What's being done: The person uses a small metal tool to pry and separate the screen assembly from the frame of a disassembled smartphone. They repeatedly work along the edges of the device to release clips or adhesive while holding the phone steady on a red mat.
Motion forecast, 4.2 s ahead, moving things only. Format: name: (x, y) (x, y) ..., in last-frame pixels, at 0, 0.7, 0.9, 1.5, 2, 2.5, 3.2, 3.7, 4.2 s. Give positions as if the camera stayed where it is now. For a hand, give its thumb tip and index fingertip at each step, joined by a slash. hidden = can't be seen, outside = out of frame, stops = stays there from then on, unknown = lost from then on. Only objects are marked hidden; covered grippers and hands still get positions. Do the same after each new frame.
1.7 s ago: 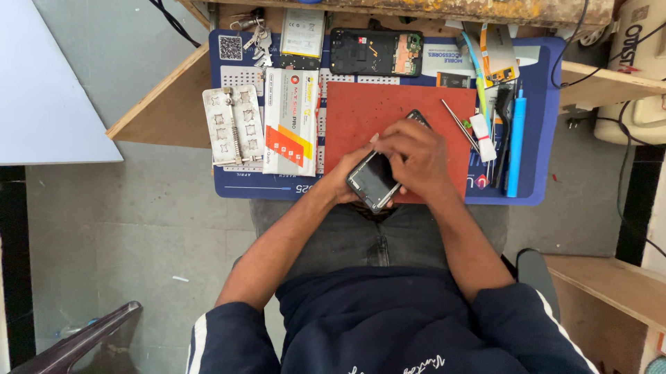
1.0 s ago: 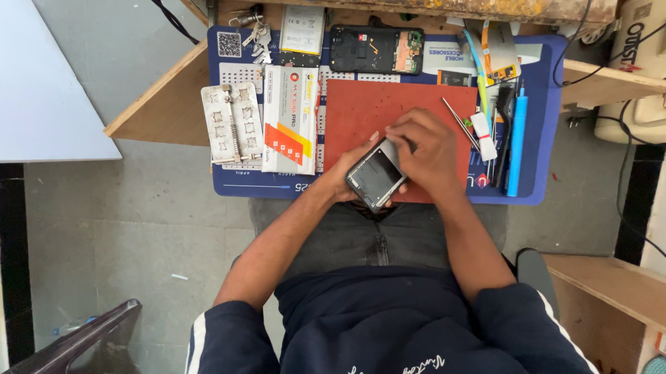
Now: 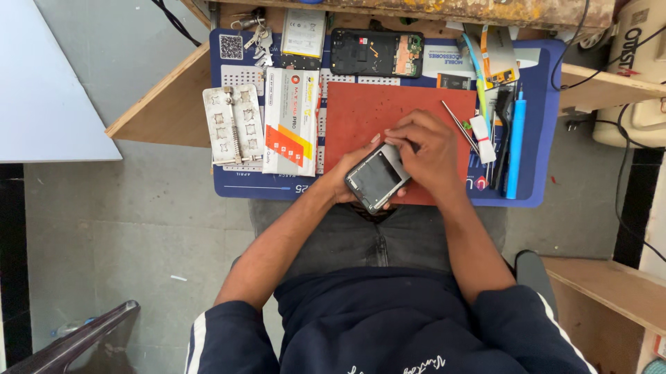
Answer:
left hand: (373, 137)/(402, 162) (374, 135)/(405, 161) (374, 134)/(405, 162) (375, 133)/(406, 163) (376, 134)/(413, 157) stops
right hand: (388, 143)/(381, 138) (394, 140)/(390, 133) (389, 146)/(386, 138) (393, 142)/(389, 137) (402, 135)/(397, 130) (401, 135)/(402, 132) (407, 135)/(409, 130) (428, 147)/(432, 141) (451, 97)/(452, 92)

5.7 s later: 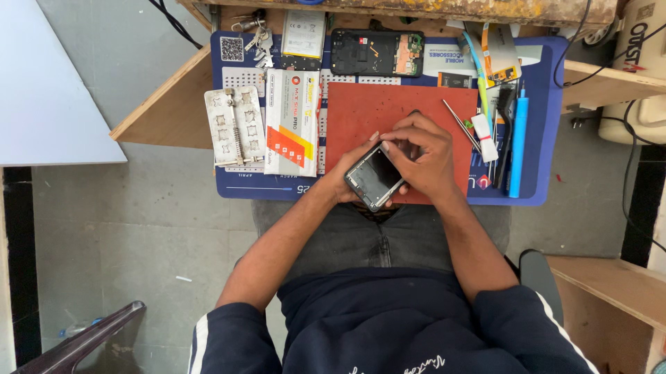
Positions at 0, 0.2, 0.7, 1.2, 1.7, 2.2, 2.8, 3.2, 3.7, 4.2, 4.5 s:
right hand: (386, 143)/(385, 134) (388, 141)/(388, 117) (385, 147)/(386, 140) (385, 146)/(385, 140) stops

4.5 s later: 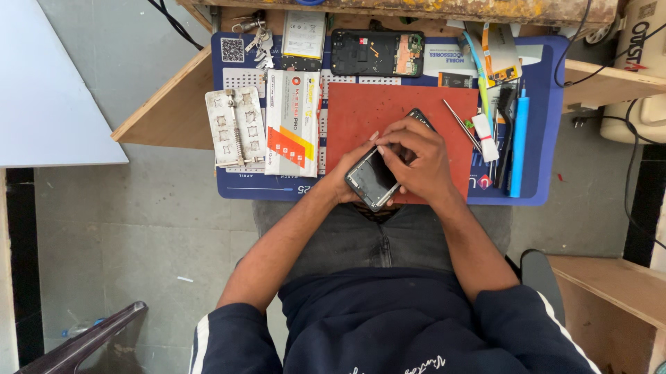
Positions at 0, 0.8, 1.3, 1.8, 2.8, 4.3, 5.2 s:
left hand: (372, 131)/(405, 155) (370, 133)/(396, 160) (369, 133)/(398, 159) (369, 134)/(395, 160) (370, 137)/(393, 161) (372, 134)/(394, 156) (373, 140)/(398, 158)
right hand: (381, 146)/(380, 139) (377, 155)/(379, 151) (376, 154)/(380, 152) (373, 156)/(378, 153) (373, 158)/(378, 156) (373, 160)/(377, 160) (388, 157)/(376, 149)

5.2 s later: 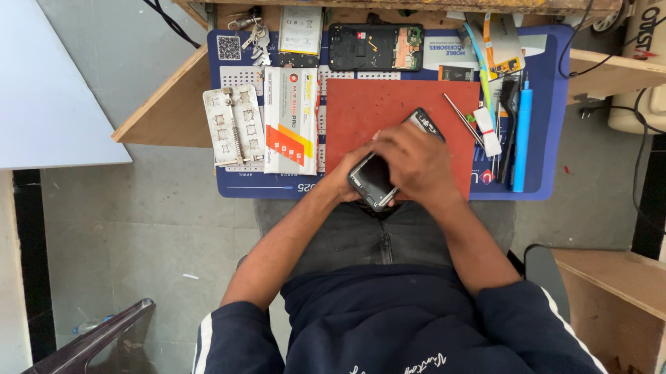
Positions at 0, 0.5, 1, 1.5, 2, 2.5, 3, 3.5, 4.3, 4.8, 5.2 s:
black smartphone frame with silver inner plate: (396, 159) (394, 158) (395, 151) (393, 149) (396, 150) (398, 150) (398, 151) (399, 152) (394, 147) stops
left hand: (375, 135)/(400, 153) (373, 128)/(409, 152) (370, 128)/(402, 146) (368, 129)/(395, 151) (370, 132)/(378, 160) (373, 133)/(398, 152) (372, 133)/(398, 149) (372, 131)/(401, 150) (365, 136)/(396, 142) (366, 132)/(401, 141) (367, 128)/(395, 151)
right hand: (389, 152)/(376, 145) (400, 132)/(400, 127) (385, 145)/(389, 141) (375, 155)/(374, 147) (362, 164)/(362, 156) (360, 167)/(362, 162) (367, 159)/(370, 154) (388, 137)/(394, 134) (348, 182)/(351, 166) (349, 195)/(349, 187) (379, 155)/(373, 152)

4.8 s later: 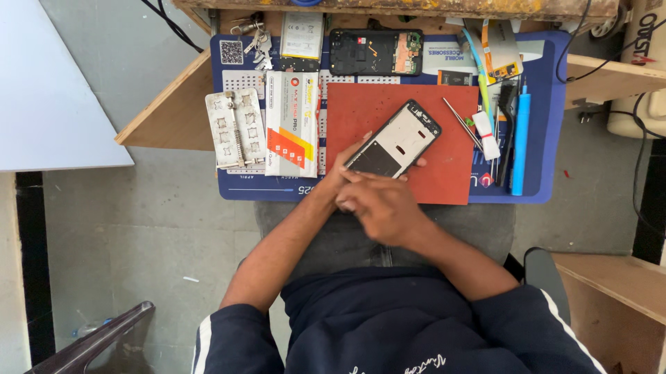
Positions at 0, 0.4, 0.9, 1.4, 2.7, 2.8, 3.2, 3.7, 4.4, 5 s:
left hand: (365, 136)/(400, 144) (367, 132)/(395, 155) (367, 132)/(395, 156) (369, 132)/(404, 150) (373, 134)/(404, 158) (372, 133)/(403, 157) (374, 134)/(405, 158) stops
right hand: (348, 198)/(348, 190) (378, 158)/(372, 156) (385, 149)/(390, 164) (400, 129)/(392, 114) (398, 148)/(386, 140) (394, 150)/(382, 143) (395, 140)/(391, 134) (388, 142)/(392, 138) (387, 139)/(394, 138) (395, 132)/(400, 133)

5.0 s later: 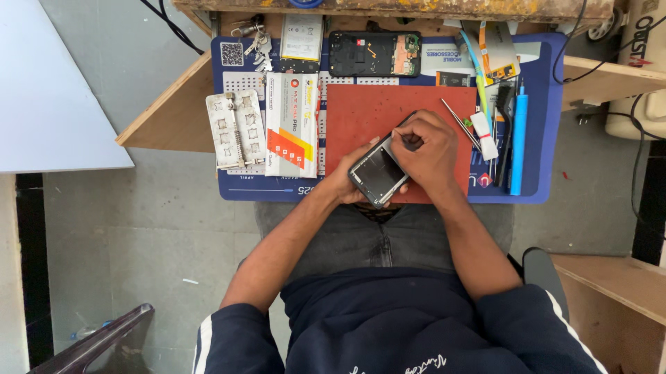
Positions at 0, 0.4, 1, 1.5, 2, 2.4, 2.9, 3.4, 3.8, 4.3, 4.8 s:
right hand: (394, 133)/(399, 134) (390, 135)/(396, 134) (395, 129)/(399, 129) (408, 121)/(407, 106) (386, 139)/(386, 131) (391, 136)/(389, 131) (395, 135)/(390, 129) (398, 131)/(394, 125) (396, 134)/(393, 127) (394, 135)/(392, 128) (395, 139)/(387, 131)

